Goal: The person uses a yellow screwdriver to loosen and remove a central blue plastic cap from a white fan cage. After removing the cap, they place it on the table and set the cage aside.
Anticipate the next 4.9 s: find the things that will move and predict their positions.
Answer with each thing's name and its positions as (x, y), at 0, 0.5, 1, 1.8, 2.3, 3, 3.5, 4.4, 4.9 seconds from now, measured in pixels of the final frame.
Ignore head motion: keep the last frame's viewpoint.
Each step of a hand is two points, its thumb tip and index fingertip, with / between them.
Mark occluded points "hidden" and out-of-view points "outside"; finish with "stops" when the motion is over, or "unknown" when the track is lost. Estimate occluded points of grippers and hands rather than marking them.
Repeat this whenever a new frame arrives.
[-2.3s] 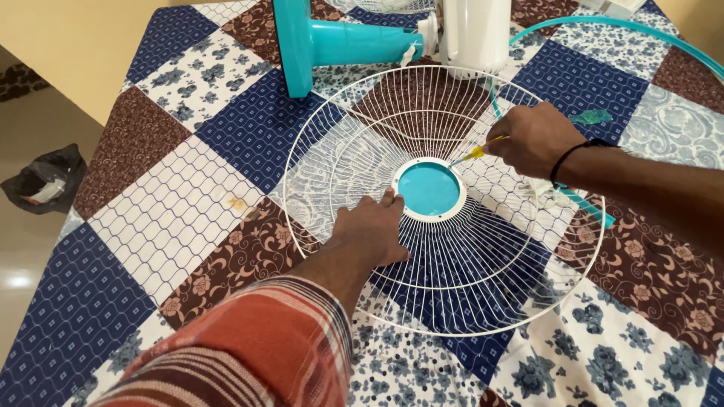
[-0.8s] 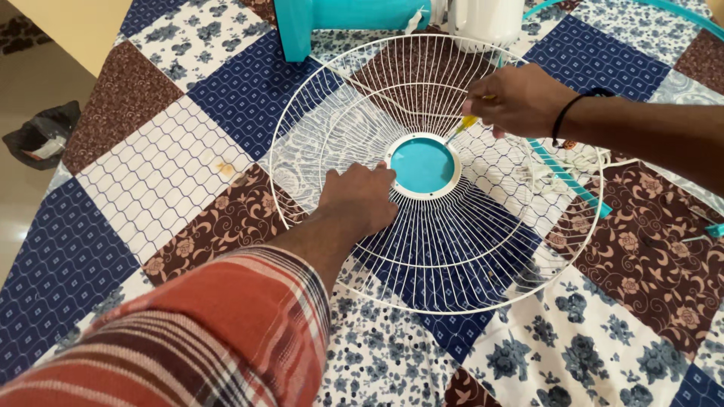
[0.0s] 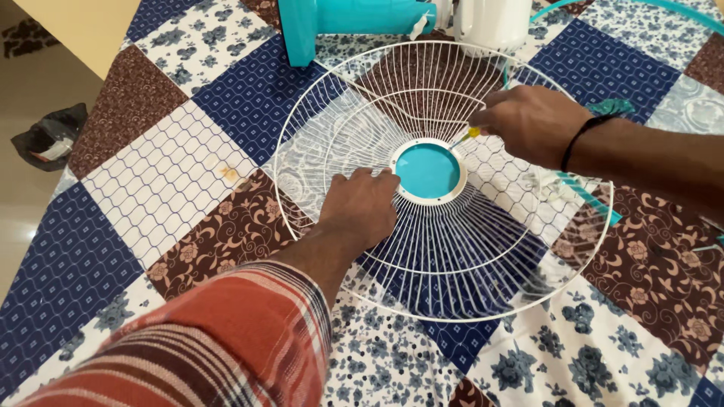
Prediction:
yellow screwdriver: (474, 132) (497, 123) (516, 173) (488, 162) (478, 147) (478, 136) (479, 139) (478, 148) (471, 145)
left hand: (387, 207)/(388, 183) (395, 220)/(391, 180) (395, 226)/(385, 183) (380, 230)/(376, 188) (382, 233)/(377, 193) (376, 236)/(380, 186) (379, 234)/(378, 187) (381, 235)/(379, 188) (372, 232)/(381, 188)
right hand: (484, 130)/(470, 124) (506, 126)/(509, 114) (528, 174)/(526, 173) (499, 163)/(496, 157) (498, 138)/(498, 146) (497, 118)/(502, 134) (496, 120)/(501, 137) (493, 130)/(496, 146) (479, 132)/(491, 140)

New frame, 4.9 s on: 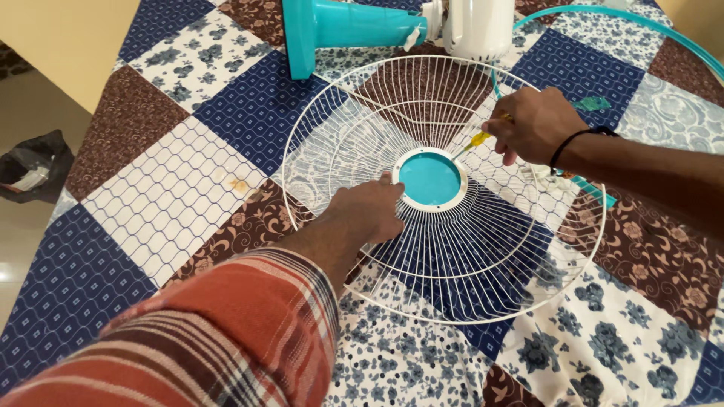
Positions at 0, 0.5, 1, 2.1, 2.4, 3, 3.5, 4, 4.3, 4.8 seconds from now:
yellow screwdriver: (480, 138) (467, 136) (484, 134) (493, 145) (491, 146) (482, 142) (473, 135) (482, 139) (486, 145) (479, 139)
left hand: (394, 226)/(396, 184) (393, 227)/(397, 186) (401, 220)/(399, 190) (404, 215)/(394, 197) (404, 216)/(393, 196) (398, 214)/(392, 196) (396, 210)/(391, 194) (396, 208)/(391, 195) (398, 208)/(393, 191) (398, 222)/(393, 197)
right hand: (487, 125)/(497, 133) (473, 125)/(466, 126) (492, 129)/(480, 129) (508, 136)/(509, 145) (507, 137)/(507, 146) (490, 130)/(497, 134) (481, 122)/(471, 123) (491, 127)/(503, 129) (494, 134)/(508, 136) (486, 129)/(491, 127)

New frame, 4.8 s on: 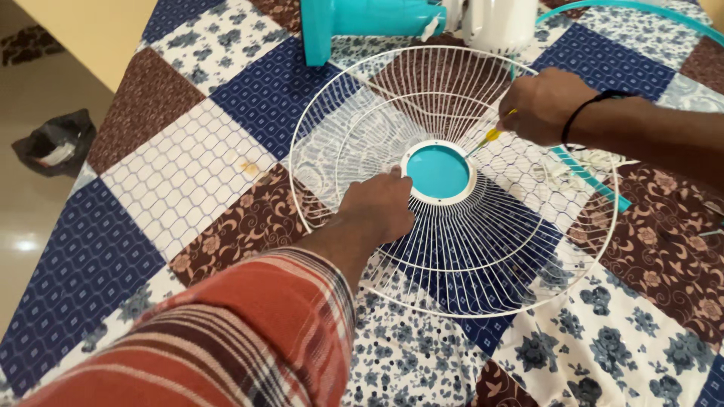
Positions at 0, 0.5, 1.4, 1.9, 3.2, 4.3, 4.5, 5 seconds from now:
yellow screwdriver: (493, 135) (477, 133) (499, 139) (487, 137) (503, 148) (561, 142) (582, 105) (597, 71)
left hand: (403, 215)/(400, 189) (403, 215)/(402, 183) (412, 201)/(407, 185) (405, 208)/(407, 179) (412, 212)/(406, 188) (496, 150)/(495, 107) (551, 118)/(593, 5) (580, 79)/(592, 59)
right hand: (501, 124)/(507, 123) (490, 124)/(469, 129) (512, 130)/(514, 138) (513, 113)/(485, 135) (512, 138)/(520, 146) (580, 147)/(592, 144) (609, 89)/(613, 97) (668, 65)/(676, 14)

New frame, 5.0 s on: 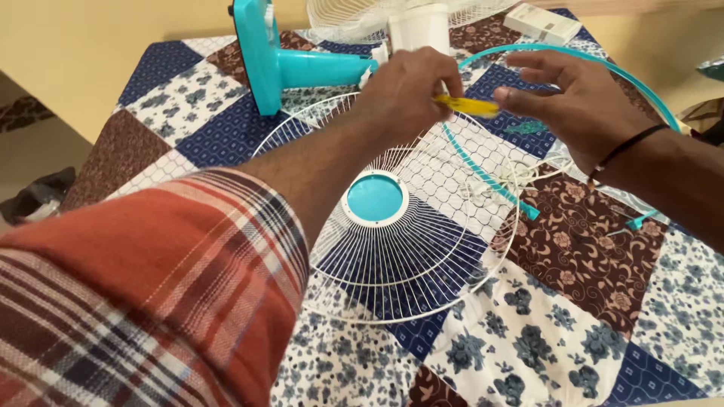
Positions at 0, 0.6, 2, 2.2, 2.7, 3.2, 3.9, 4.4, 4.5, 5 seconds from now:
yellow screwdriver: (459, 105) (444, 143) (430, 156) (428, 159) (431, 162) (430, 162) (418, 158) (408, 159) (409, 157) (416, 163)
left hand: (450, 112)/(455, 97) (436, 152)/(438, 130) (344, 157)/(314, 163) (346, 179)/(312, 162) (324, 173)/(309, 176) (329, 165)/(320, 172) (328, 172)/(324, 166) (334, 154)/(335, 149) (335, 143)/(336, 136) (341, 128)/(343, 126)
right hand: (500, 98)/(506, 61) (477, 136)/(462, 147) (447, 141)/(446, 143) (443, 146)/(442, 146) (445, 147)/(446, 150) (444, 147)/(448, 150) (424, 141)/(424, 138) (413, 151)/(401, 151) (414, 149)/(407, 145) (417, 148)/(426, 151)

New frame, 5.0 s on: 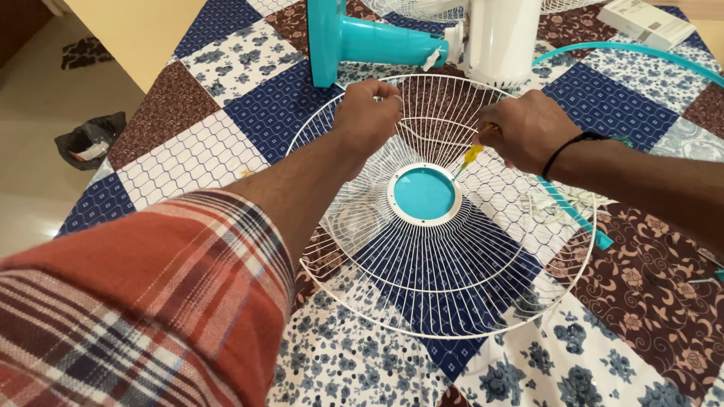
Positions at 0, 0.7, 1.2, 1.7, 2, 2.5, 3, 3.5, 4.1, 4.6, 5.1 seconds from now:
yellow screwdriver: (473, 153) (463, 150) (468, 151) (450, 143) (446, 149) (446, 150) (456, 155) (521, 140) (603, 122) (674, 225) (665, 266)
left hand: (397, 103)/(399, 100) (440, 120)/(446, 85) (490, 134)/(487, 91) (455, 117)/(462, 116) (445, 123)/(441, 131) (472, 142)/(445, 127) (487, 132)/(441, 133) (493, 130)/(452, 139) (439, 168)/(425, 179) (598, 178)/(595, 164) (593, 194)/(594, 165)
right hand: (478, 136)/(487, 141) (466, 146)/(457, 143) (480, 140)/(484, 129) (487, 140)/(482, 119) (504, 148)/(504, 142) (508, 163)/(504, 157) (478, 153)/(479, 116) (465, 161)/(468, 151) (641, 131)/(632, 132) (689, 249)/(701, 254) (653, 288)/(678, 302)

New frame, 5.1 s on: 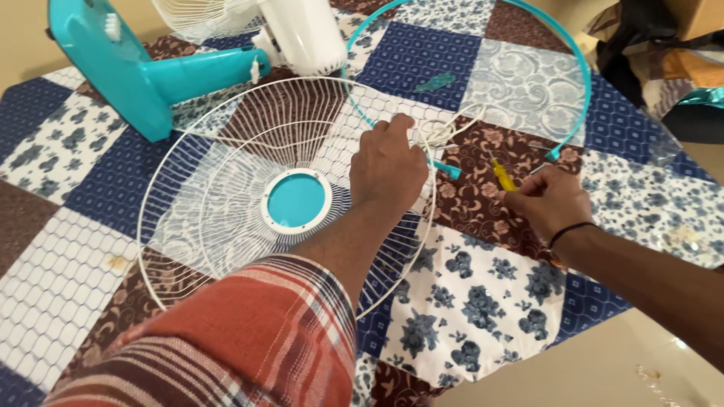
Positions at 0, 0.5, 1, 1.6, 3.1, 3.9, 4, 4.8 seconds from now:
yellow screwdriver: (505, 179) (481, 192) stops
left hand: (415, 150)/(407, 125) (379, 169)/(368, 147) (328, 206)/(326, 175) (224, 249)/(201, 227) (300, 178)/(293, 168) (287, 181)/(285, 171) (288, 180)/(292, 163) (291, 193)/(289, 170)
right hand: (504, 201)/(525, 203) (492, 173)/(498, 172) (421, 147)/(423, 144) (327, 174)/(329, 167) (354, 153)/(357, 154) (347, 166)/(349, 164) (346, 167)/(347, 163) (357, 198)/(341, 180)

